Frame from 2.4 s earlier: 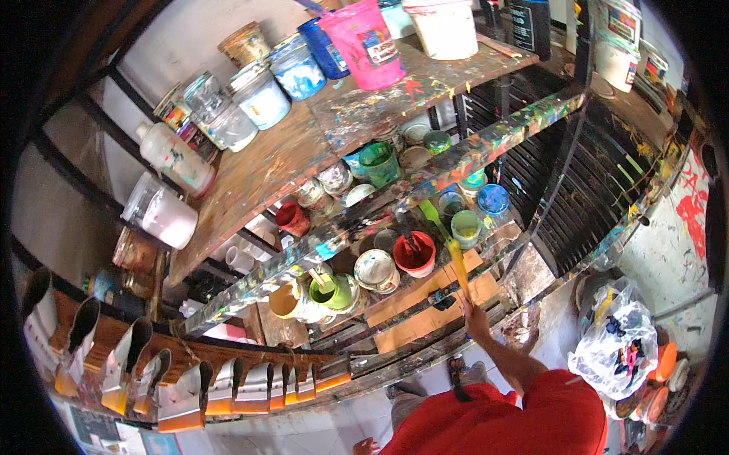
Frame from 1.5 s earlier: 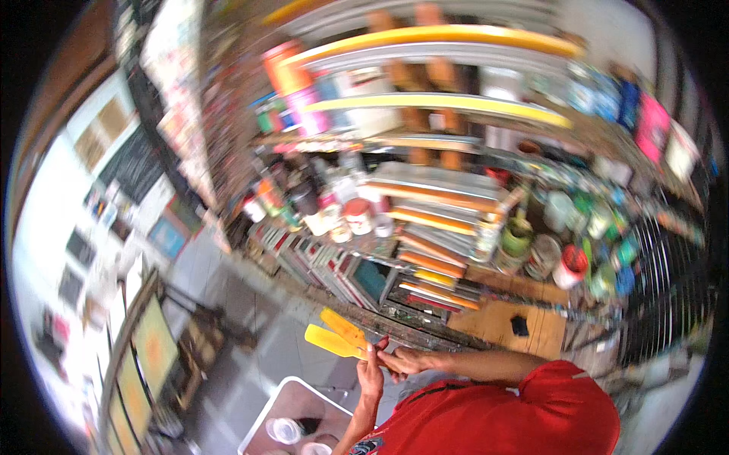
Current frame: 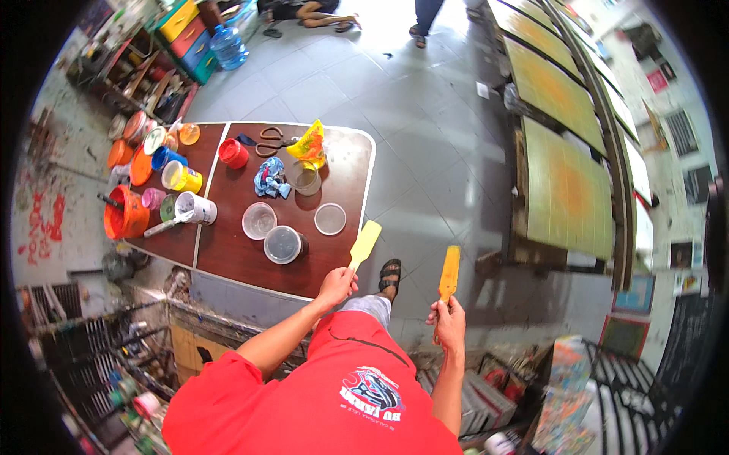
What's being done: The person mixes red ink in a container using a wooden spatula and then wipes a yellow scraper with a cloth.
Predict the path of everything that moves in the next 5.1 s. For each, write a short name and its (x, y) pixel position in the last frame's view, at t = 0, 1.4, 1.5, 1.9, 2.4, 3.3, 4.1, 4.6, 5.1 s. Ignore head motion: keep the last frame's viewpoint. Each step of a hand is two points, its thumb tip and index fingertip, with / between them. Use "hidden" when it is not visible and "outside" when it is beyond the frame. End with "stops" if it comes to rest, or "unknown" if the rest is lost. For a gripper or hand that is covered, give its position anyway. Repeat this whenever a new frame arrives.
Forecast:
yellow spatula with wooden handle: (362, 250) (251, 197) (248, 198) (231, 190) (225, 189) stops
orange-yellow wooden spatula: (448, 289) (357, 32) (341, 33) (273, 43) (209, 73) (105, 78) (111, 59) (120, 62) (135, 62)
small red ink container: (233, 154) (233, 154) (233, 154) (233, 154) (234, 153) (170, 106) (167, 100) stops
left hand: (353, 267)/(355, 280) (258, 194)/(258, 196) (258, 194)/(258, 196) (262, 164)/(260, 182) (238, 154)/(251, 170) (185, 104)/(187, 136) (189, 123)/(168, 134) (177, 126)/(164, 137) (181, 126)/(169, 134)
right hand: (442, 298)/(437, 295) (363, 32)/(362, 39) (346, 32)/(347, 39) (282, 40)/(283, 41) (212, 58)/(214, 59) (75, 82)/(72, 97) (93, 56)/(105, 64) (108, 53)/(120, 67) (122, 55)/(135, 66)

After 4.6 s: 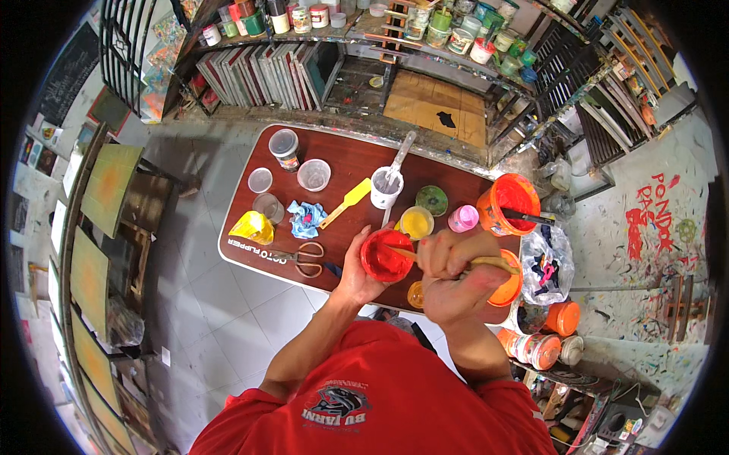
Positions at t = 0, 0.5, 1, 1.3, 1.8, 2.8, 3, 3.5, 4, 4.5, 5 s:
orange-yellow wooden spatula: (439, 259) (410, 276) (401, 281) (429, 274) (405, 292) (434, 290) (430, 290) (403, 256) (412, 271) (404, 286) (394, 279)
small red ink container: (387, 256) (388, 264) (384, 266) (385, 270) (385, 273) (387, 274) (387, 277) (389, 280) (387, 272) (390, 273) (384, 272)
left hand: (366, 228)/(394, 223) (372, 240)/(395, 236) (368, 239)/(393, 237) (369, 241)/(394, 241) (368, 245)/(395, 247) (370, 250)/(394, 251) stops
right hand: (501, 289)/(449, 264) (460, 297)/(422, 282) (457, 323)/(412, 294) (481, 322)/(434, 287) (451, 333)/(416, 302) (501, 326)/(446, 300) (500, 334)/(444, 302) (440, 244)/(414, 257) (466, 271)/(424, 273) (430, 300)/(405, 293) (406, 288)/(386, 282)

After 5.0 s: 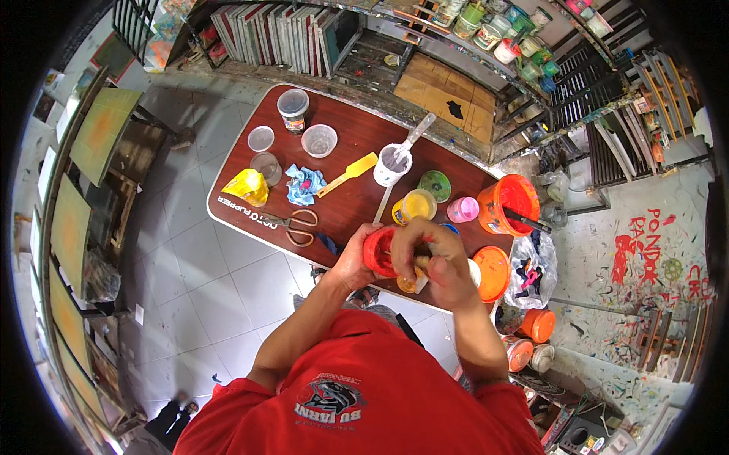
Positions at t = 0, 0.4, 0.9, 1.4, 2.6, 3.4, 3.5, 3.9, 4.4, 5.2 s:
orange-yellow wooden spatula: (416, 262) (398, 319) (404, 227) (408, 290) (401, 205) (406, 220) (407, 215) (409, 232) (417, 220) (406, 219)
small red ink container: (386, 251) (396, 268) (384, 237) (378, 258) (377, 227) (379, 232) (379, 229) (402, 263) (386, 235) (386, 235)
left hand: (376, 226)/(401, 233) (401, 237)/(419, 252) (367, 212)/(390, 212) (388, 232)/(401, 245) (358, 205)/(385, 206) (363, 205)/(389, 210) (363, 204)/(389, 210) (397, 227)/(410, 237) (368, 208)/(395, 213) (372, 208)/(397, 215)
right hand: (434, 274)/(402, 264) (395, 390)/(404, 369) (433, 199)/(407, 232) (390, 337)/(396, 320) (449, 182)/(405, 180) (438, 158)/(422, 201) (439, 163)/(419, 201) (392, 258)/(395, 276) (427, 194)/(414, 218) (429, 179)/(414, 221)

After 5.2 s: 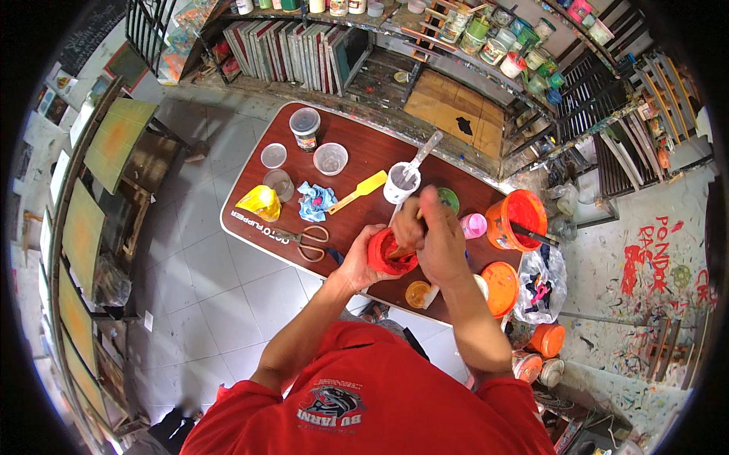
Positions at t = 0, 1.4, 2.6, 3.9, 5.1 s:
orange-yellow wooden spatula: (409, 237) (420, 248) (412, 251) (410, 254) (403, 252)
left hand: (379, 225)/(404, 232) (368, 226)/(392, 226) (374, 225)/(396, 227) (371, 222)/(397, 230) (387, 229)/(412, 248)
right hand: (430, 198)/(417, 238) (489, 245)/(442, 252) (455, 242)/(431, 268) (393, 268)/(383, 255) (371, 288)/(381, 290)

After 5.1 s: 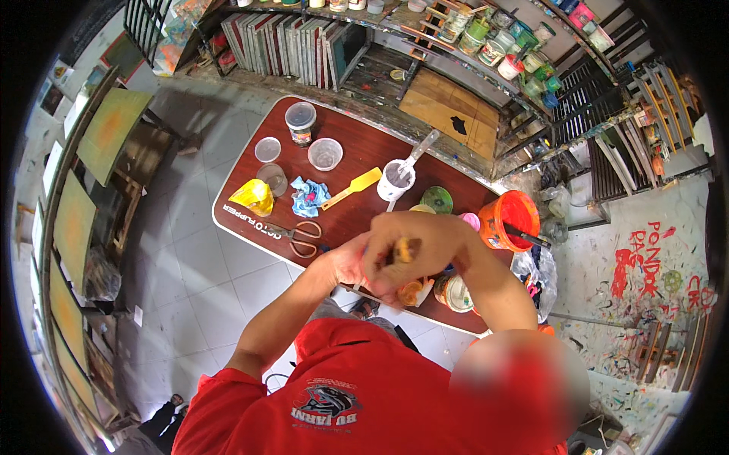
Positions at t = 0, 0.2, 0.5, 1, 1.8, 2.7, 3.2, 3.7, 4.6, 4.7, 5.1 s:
orange-yellow wooden spatula: (403, 251) (396, 231) (399, 225) (414, 228) (425, 235) (407, 257) (426, 260) (410, 266) (410, 261) (407, 253) (416, 253)
small red ink container: (382, 261) (383, 263) (381, 255) (378, 242) (386, 241) (386, 249) (388, 249) (391, 253) (386, 256) stops
left hand: (383, 227)/(407, 247) (371, 224)/(397, 245) (367, 220)/(393, 233) (358, 219)/(381, 218) (366, 218)/(392, 219) (372, 227)/(396, 231) (371, 224)/(397, 229) (373, 228)/(399, 233) stops
right hand: (371, 288)/(379, 290) (366, 235)/(388, 256) (402, 196)/(398, 232) (428, 202)/(414, 232) (449, 215)/(432, 245) (386, 250)/(387, 251) (420, 263)/(421, 270) (399, 268)/(397, 267) (398, 262)/(396, 259) (397, 250)/(396, 245) (423, 238)/(420, 261)

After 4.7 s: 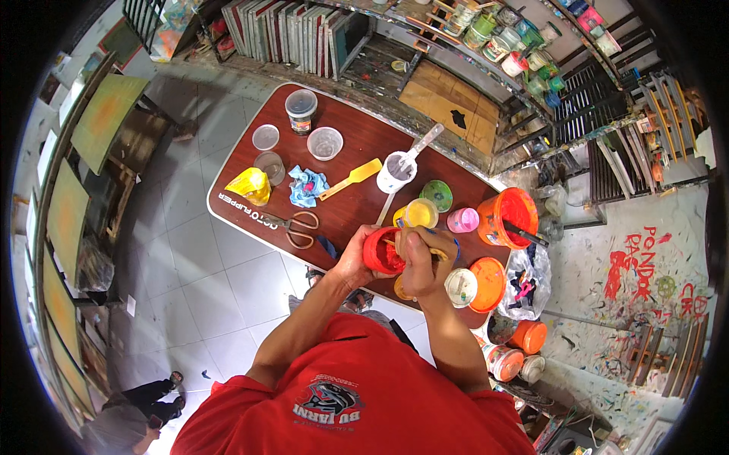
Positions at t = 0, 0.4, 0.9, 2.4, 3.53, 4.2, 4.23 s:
orange-yellow wooden spatula: (411, 248) (424, 249) (406, 253) (421, 253) (401, 268) (419, 258) (424, 270)
right hand: (401, 245)/(401, 239) (432, 234)/(427, 258) (402, 246)/(398, 249) (421, 244)/(413, 254) (398, 271)/(403, 279) (437, 248)/(429, 269) (437, 260)/(430, 278)

